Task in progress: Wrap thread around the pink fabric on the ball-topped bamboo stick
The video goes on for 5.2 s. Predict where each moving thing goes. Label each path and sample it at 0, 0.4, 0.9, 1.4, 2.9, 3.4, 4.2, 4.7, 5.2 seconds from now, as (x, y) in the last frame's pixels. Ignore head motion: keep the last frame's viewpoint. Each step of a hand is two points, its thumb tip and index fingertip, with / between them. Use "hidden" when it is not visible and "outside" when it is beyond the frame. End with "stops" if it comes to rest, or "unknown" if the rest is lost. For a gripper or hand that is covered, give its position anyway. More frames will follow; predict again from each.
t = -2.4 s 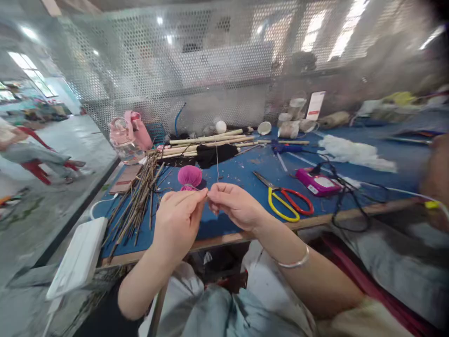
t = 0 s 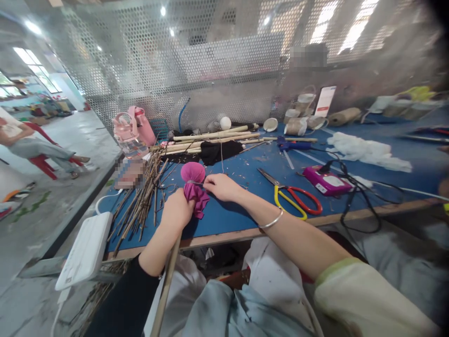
bamboo stick with pink fabric-covered ball: (193, 185) (193, 187) (213, 214) (220, 209) (208, 211) (215, 207) (213, 210) (214, 208) (224, 200)
thin grey thread: (203, 184) (206, 186) (222, 211) (227, 209) (217, 208) (238, 196) (220, 208) (222, 207) (228, 197)
left hand: (194, 197)/(187, 198) (187, 203)/(189, 193) (207, 231)/(213, 216) (186, 203)/(198, 200) (201, 209)/(214, 236) (222, 218)/(216, 201) (209, 215)/(211, 235) (215, 214)/(216, 225) (187, 190)/(194, 186)
right hand: (203, 186)/(206, 191) (208, 185)/(227, 198) (224, 211)/(231, 221) (226, 216)/(223, 218) (217, 210)/(231, 220) (216, 207)/(240, 223) (222, 206)/(225, 213) (224, 204)/(237, 210) (226, 198)/(223, 198)

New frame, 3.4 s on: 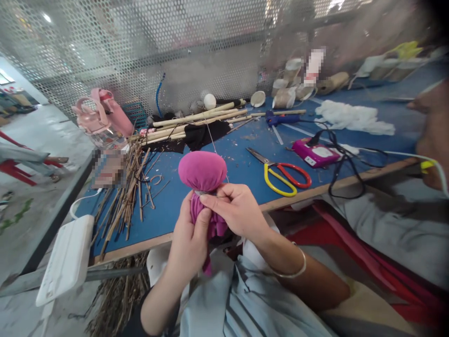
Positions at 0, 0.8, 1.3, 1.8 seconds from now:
bamboo stick with pink fabric-covered ball: (202, 195) (200, 199) (201, 196) (210, 186)
thin grey thread: (226, 180) (207, 196) (210, 193) (215, 183)
left hand: (210, 206)/(203, 188) (195, 205)/(200, 224) (201, 203)/(205, 214) (167, 181)/(178, 174)
right hand: (202, 196)/(229, 208) (208, 194)/(214, 200) (211, 191)/(227, 195) (211, 184)/(210, 184)

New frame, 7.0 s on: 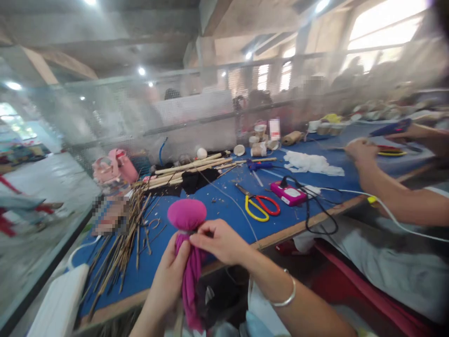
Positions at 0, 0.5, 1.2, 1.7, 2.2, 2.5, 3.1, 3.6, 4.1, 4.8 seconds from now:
bamboo stick with pink fabric-covered ball: (187, 235) (187, 237) (193, 233) (197, 232) (201, 232) (199, 229) (193, 227) (194, 224) (188, 215) (199, 216)
thin grey thread: (243, 215) (234, 211) (233, 211) (232, 209) (233, 208) (231, 207) (231, 207) (231, 210) (219, 200) (237, 209)
left hand: (191, 237)/(194, 230) (186, 238)/(193, 233) (179, 234)/(179, 230) (191, 238)/(194, 237) (195, 244)/(197, 241) (189, 241)/(181, 228) (189, 234)/(195, 226) (185, 233)/(187, 225) (172, 223)/(174, 235) (166, 240)/(175, 246)
right hand: (190, 238)/(206, 244) (198, 230)/(217, 240) (198, 228)/(212, 236) (202, 228)/(220, 241) (205, 228)/(225, 242) (204, 226)/(223, 239) (203, 219)/(216, 232) (195, 224)/(207, 229) (187, 215)/(203, 221) (200, 216)/(215, 222)

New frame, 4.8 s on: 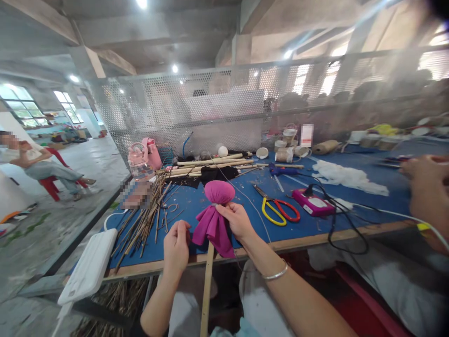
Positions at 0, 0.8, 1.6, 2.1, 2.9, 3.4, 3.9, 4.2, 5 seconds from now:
bamboo stick with pink fabric-covered ball: (215, 208) (218, 211) (206, 195) (209, 205) (200, 222) (197, 214) (203, 213) (203, 206) (189, 213)
thin grey thread: (254, 207) (258, 213) (239, 186) (243, 185) (251, 203) (245, 197) (240, 189) (230, 196) (246, 206)
left hand: (184, 223)/(190, 231) (186, 224)/(191, 234) (209, 211)/(197, 193) (210, 212)/(211, 207) (185, 207)/(192, 203) (193, 213)/(200, 211) (204, 208)/(208, 211) (203, 202)/(208, 209) (186, 207)/(199, 206)
right hand: (217, 207)/(229, 216) (219, 207)/(230, 216) (201, 195)/(216, 209) (214, 201)/(220, 209) (200, 225)/(201, 212) (203, 212)/(205, 210) (216, 206)/(221, 209) (235, 205)/(236, 202) (215, 234)/(212, 232)

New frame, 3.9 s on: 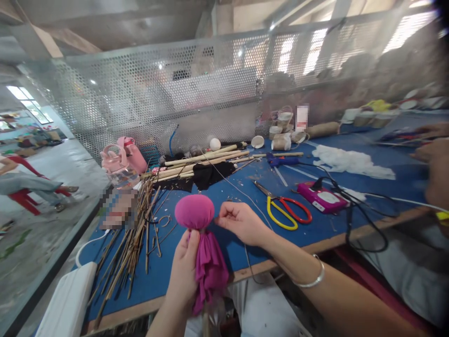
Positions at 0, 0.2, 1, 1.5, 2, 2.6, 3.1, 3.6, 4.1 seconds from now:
bamboo stick with pink fabric-covered ball: (200, 233) (199, 223) (182, 240) (184, 242) (190, 241) (190, 213) (187, 216) (186, 229) (190, 226)
thin grey thread: (246, 198) (234, 211) (258, 225) (254, 249) (244, 205) stops
left hand: (201, 229)/(206, 227) (199, 219)/(206, 224) (176, 235)/(195, 227) (173, 240)/(190, 234) (181, 234)/(197, 229) (185, 208)/(206, 208) (184, 212)/(199, 217) (179, 221)/(198, 233) (178, 222)/(197, 221)
right hand: (215, 220)/(223, 222) (240, 219)/(241, 215) (220, 268)/(216, 265) (226, 207)/(226, 202) (209, 239)/(220, 248) (212, 247)/(207, 233) (215, 212)/(215, 227) (205, 293)/(193, 297) (232, 240)/(227, 234)

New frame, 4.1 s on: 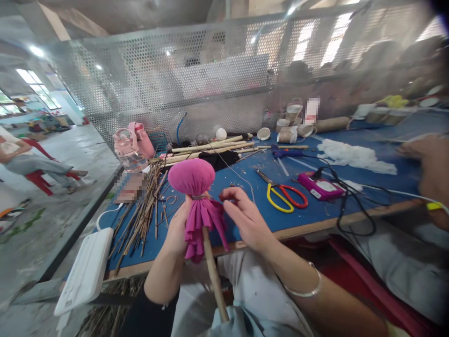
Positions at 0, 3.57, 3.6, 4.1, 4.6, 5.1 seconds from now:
bamboo stick with pink fabric-covered ball: (197, 199) hidden hidden hidden (221, 192) (209, 191)

